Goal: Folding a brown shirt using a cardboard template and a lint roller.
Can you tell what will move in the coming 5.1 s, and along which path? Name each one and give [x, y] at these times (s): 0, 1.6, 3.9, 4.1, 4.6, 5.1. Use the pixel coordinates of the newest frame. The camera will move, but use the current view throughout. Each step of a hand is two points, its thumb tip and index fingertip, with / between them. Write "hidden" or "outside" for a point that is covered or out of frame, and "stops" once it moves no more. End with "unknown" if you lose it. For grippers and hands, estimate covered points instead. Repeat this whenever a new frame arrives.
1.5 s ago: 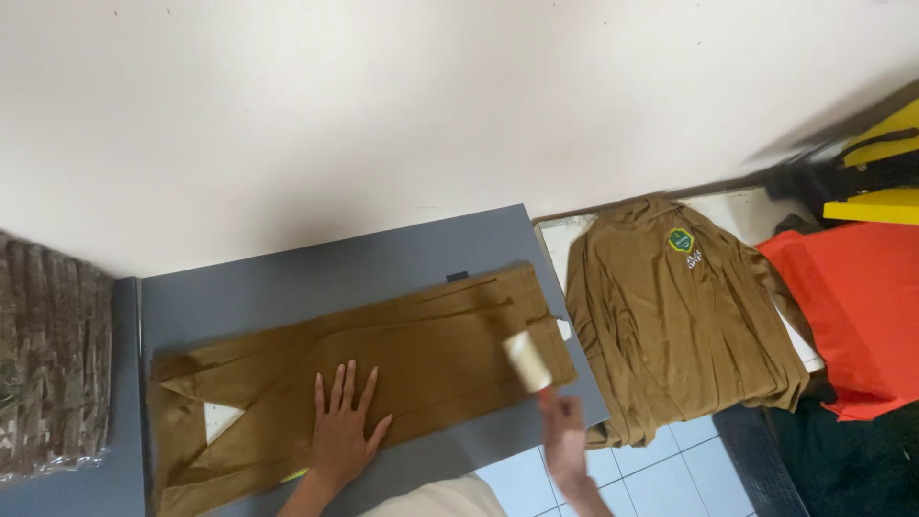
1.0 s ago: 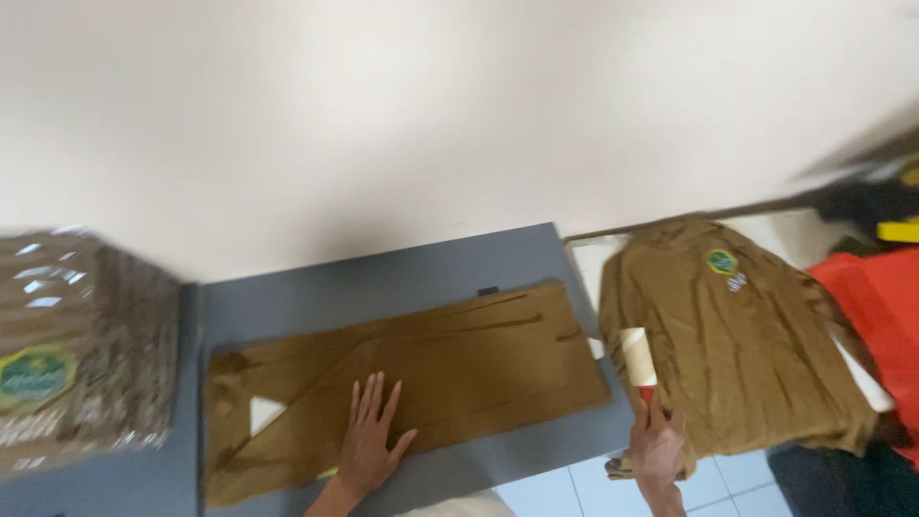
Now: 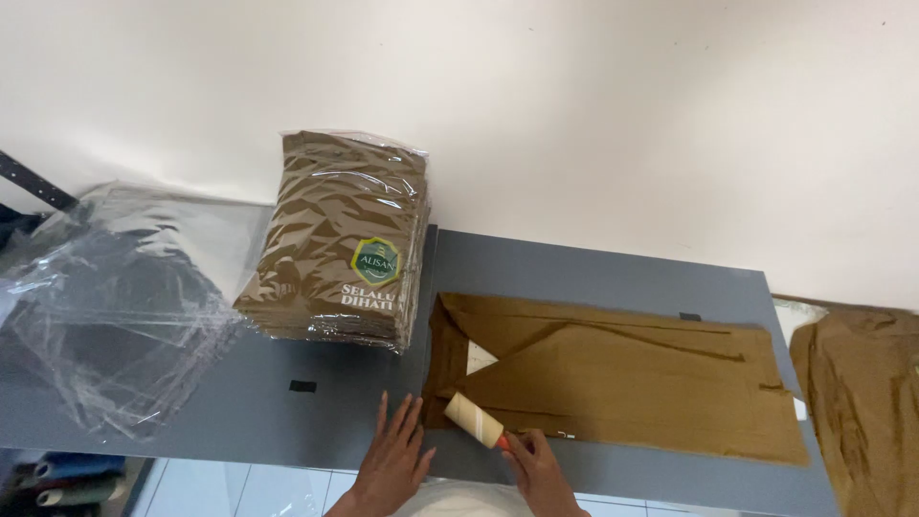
lint roller with red handle: [482, 427] [874, 479] outside stops
cardboard folding template: [480, 358] [480, 358] [812, 427] [808, 410] [801, 400] [879, 417]
right hand: [514, 449]/[515, 433] [871, 499]/[883, 501] [803, 432]/[795, 435] [787, 428]/[781, 443] [802, 428]/[785, 436] outside

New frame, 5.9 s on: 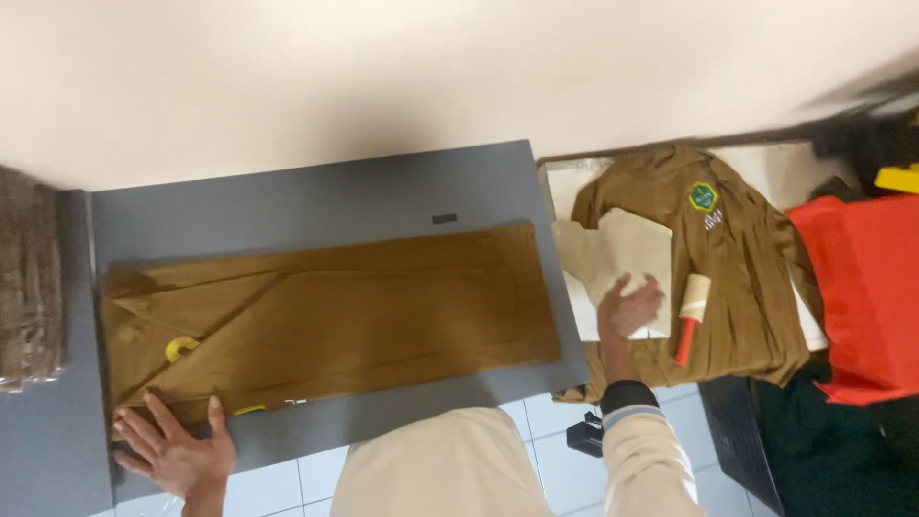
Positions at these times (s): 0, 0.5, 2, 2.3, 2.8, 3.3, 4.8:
brown shirt: [333, 323] [333, 323] [333, 323] [333, 323] [333, 323] [339, 344] [327, 331]
cardboard folding template: [617, 266] hidden outside outside outside stops
left hand: [212, 402]/[143, 395] [193, 421]/[109, 423] outside outside [199, 428]/[183, 406] [411, 419]/[399, 377] [316, 446]/[291, 451]
right hand: [623, 275]/[649, 279] [533, 133]/[568, 103] [345, 318]/[346, 296] [500, 327]/[525, 311] [526, 341]/[572, 326] [537, 333]/[553, 315] [452, 399]/[469, 396]

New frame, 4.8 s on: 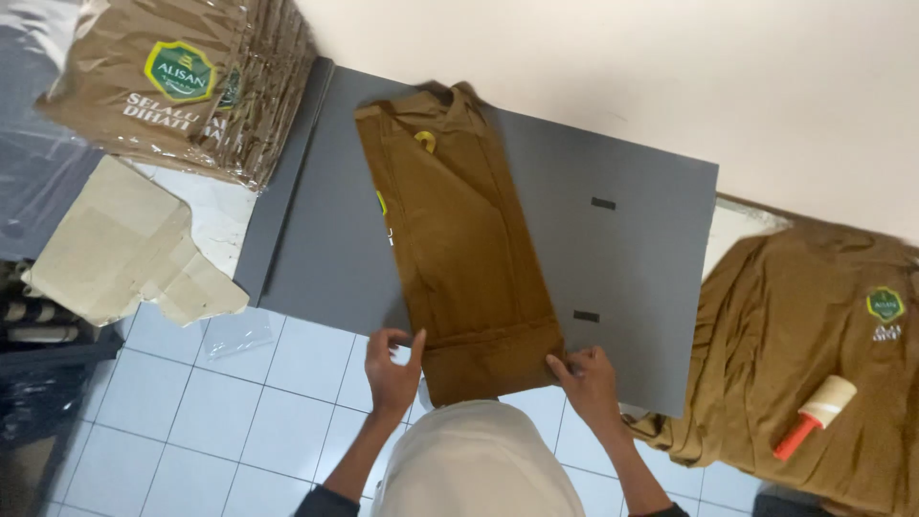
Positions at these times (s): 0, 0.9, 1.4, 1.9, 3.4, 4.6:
brown shirt: [462, 251] [468, 255] [470, 265] [469, 277] [465, 271] [462, 275]
left hand: [425, 336]/[404, 330] [456, 388]/[452, 394] [448, 350]/[449, 351] [441, 341]/[440, 347] [494, 378]/[491, 332] [429, 386]/[440, 371]
right hand: [551, 359]/[565, 367] [554, 310]/[557, 313] [548, 307]/[553, 307] [541, 295]/[550, 303] [493, 324]/[503, 285] [533, 379]/[522, 359]

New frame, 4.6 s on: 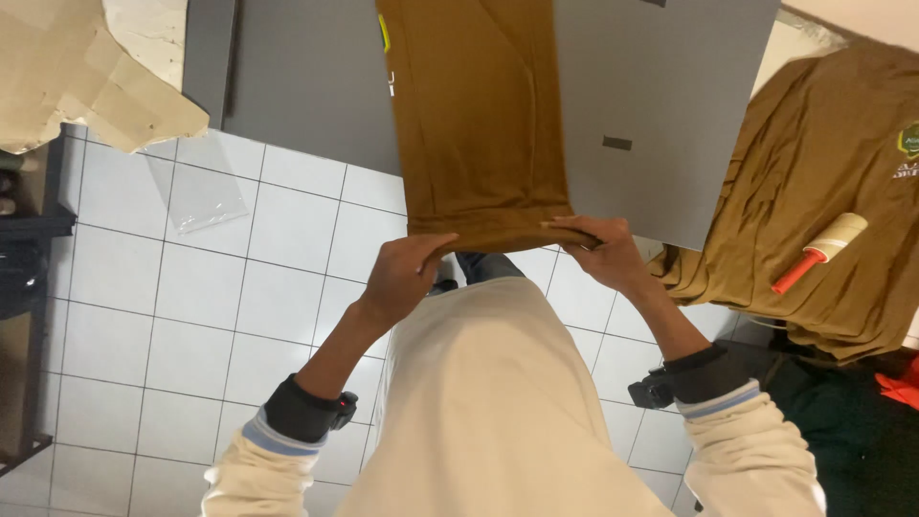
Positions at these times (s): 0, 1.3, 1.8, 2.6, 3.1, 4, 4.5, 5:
brown shirt: [477, 108] [457, 21] [453, 29] [456, 31] [461, 24] [467, 13] [465, 6] outside
left hand: [437, 251]/[451, 233] outside outside outside outside outside outside [468, 65]/[459, 2]
right hand: [562, 243]/[552, 219] outside outside outside outside outside outside [480, 26]/outside

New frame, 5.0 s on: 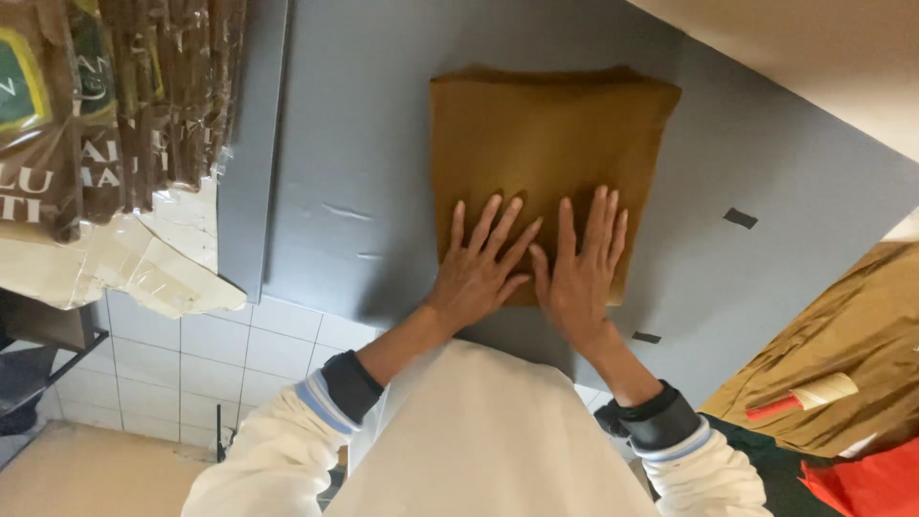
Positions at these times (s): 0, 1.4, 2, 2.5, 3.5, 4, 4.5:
brown shirt: [546, 180] [556, 400] [573, 430] [585, 429] outside outside outside
lint roller with red handle: [808, 396] [808, 396] [808, 396] [808, 396] [653, 307] [661, 260] [576, 287]
left hand: [527, 268]/[532, 215] [532, 337]/[543, 265] [466, 404]/[483, 386] [465, 383]/[480, 377] [464, 409]/[466, 399] [470, 374]/[449, 357] [464, 391]/[498, 366]
right hand: [550, 237]/[581, 198] [583, 365]/[666, 353] [616, 444]/[656, 433] [826, 496]/[832, 505] [676, 479]/[679, 471] [612, 424]/[645, 439] [546, 452]/[563, 449]

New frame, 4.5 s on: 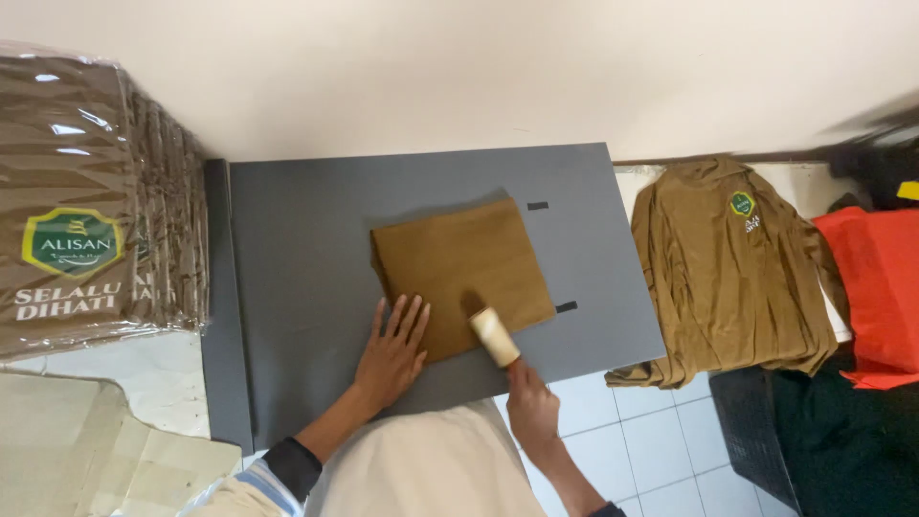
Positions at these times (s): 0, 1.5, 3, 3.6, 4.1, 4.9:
brown shirt: [462, 277] [462, 277] [462, 277] [462, 277] [462, 277] [439, 293]
lint roller with red handle: [500, 345] [450, 347] [499, 275] [519, 232] [505, 220] [460, 262]
left hand: [425, 354]/[425, 309] [428, 388]/[388, 307] [445, 362]/[392, 292] [409, 345]/[350, 255] [403, 342]/[347, 253] [359, 256]/[356, 256]
right hand: [513, 374]/[519, 364] [471, 372]/[475, 361] [512, 305]/[518, 296] [517, 263]/[526, 270] [502, 249]/[512, 256] [489, 280]/[494, 275]

